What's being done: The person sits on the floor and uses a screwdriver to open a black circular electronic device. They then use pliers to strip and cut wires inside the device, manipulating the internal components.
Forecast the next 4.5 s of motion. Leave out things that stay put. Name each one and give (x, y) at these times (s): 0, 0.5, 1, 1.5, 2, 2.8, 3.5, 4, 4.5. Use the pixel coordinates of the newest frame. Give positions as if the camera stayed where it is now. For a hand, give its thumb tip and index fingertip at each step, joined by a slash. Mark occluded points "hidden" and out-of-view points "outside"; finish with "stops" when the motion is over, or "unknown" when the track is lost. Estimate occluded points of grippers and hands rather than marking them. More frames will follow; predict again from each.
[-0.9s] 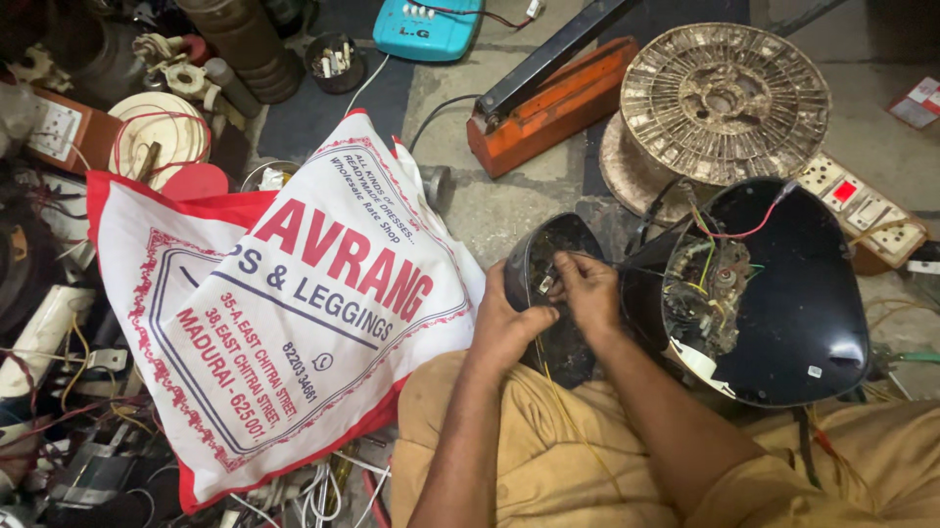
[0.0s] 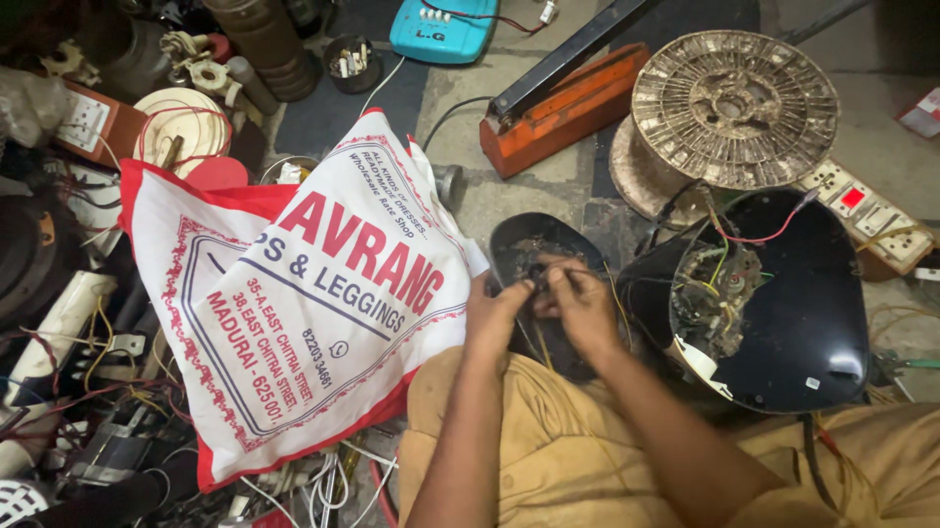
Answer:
black plastic base cover: (555, 287) (525, 273) stops
small black switch with wires: (540, 285) (654, 270) (684, 319) (694, 286) (615, 318) (603, 275) (621, 278) (694, 314) (697, 323)
green-handled needle-nose pliers: (903, 362) (903, 362) (903, 362) (903, 362) (903, 362) (903, 362) outside outside outside
left hand: (533, 283)/(517, 268) (484, 251)/(453, 245) (696, 342)/(694, 306) (704, 295)/(687, 292) (653, 295)/(633, 299) (601, 267)/(603, 270) (625, 275)/(624, 269) (705, 326)/(689, 277) (719, 327)/(706, 302)
right hand: (560, 262)/(550, 265) (723, 241)/(688, 240) (745, 286)/(695, 276) (735, 243)/(696, 257) (716, 218)/(695, 232) outside outside outside outside

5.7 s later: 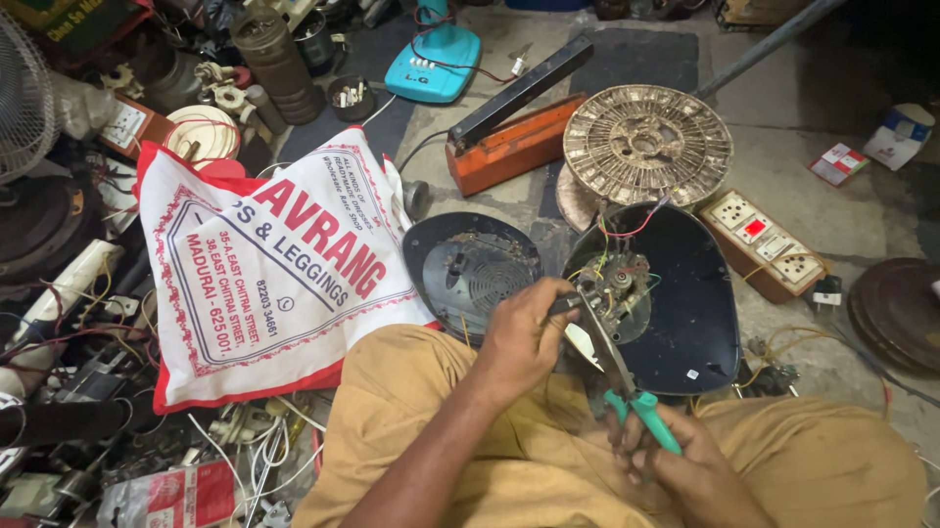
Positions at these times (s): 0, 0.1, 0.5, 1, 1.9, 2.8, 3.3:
small black switch with wires: (566, 304) (566, 303) (569, 313) (563, 311) (574, 345) (563, 336) (565, 335)
green-handled needle-nose pliers: (626, 387) (625, 386) (621, 406) (617, 386) (621, 396) (658, 383) (659, 378)
left hand: (571, 307)/(569, 295) (570, 308)/(573, 293) (586, 325)/(588, 316) (566, 321)/(552, 322) (581, 360)/(563, 350) (569, 349)/(563, 318) (567, 342)/(557, 307)
right hand: (640, 460)/(635, 449) (640, 466)/(633, 450) (643, 488)/(638, 468) (624, 445)/(614, 426) (637, 464)/(622, 443) (655, 456)/(654, 445) (655, 457)/(654, 444)

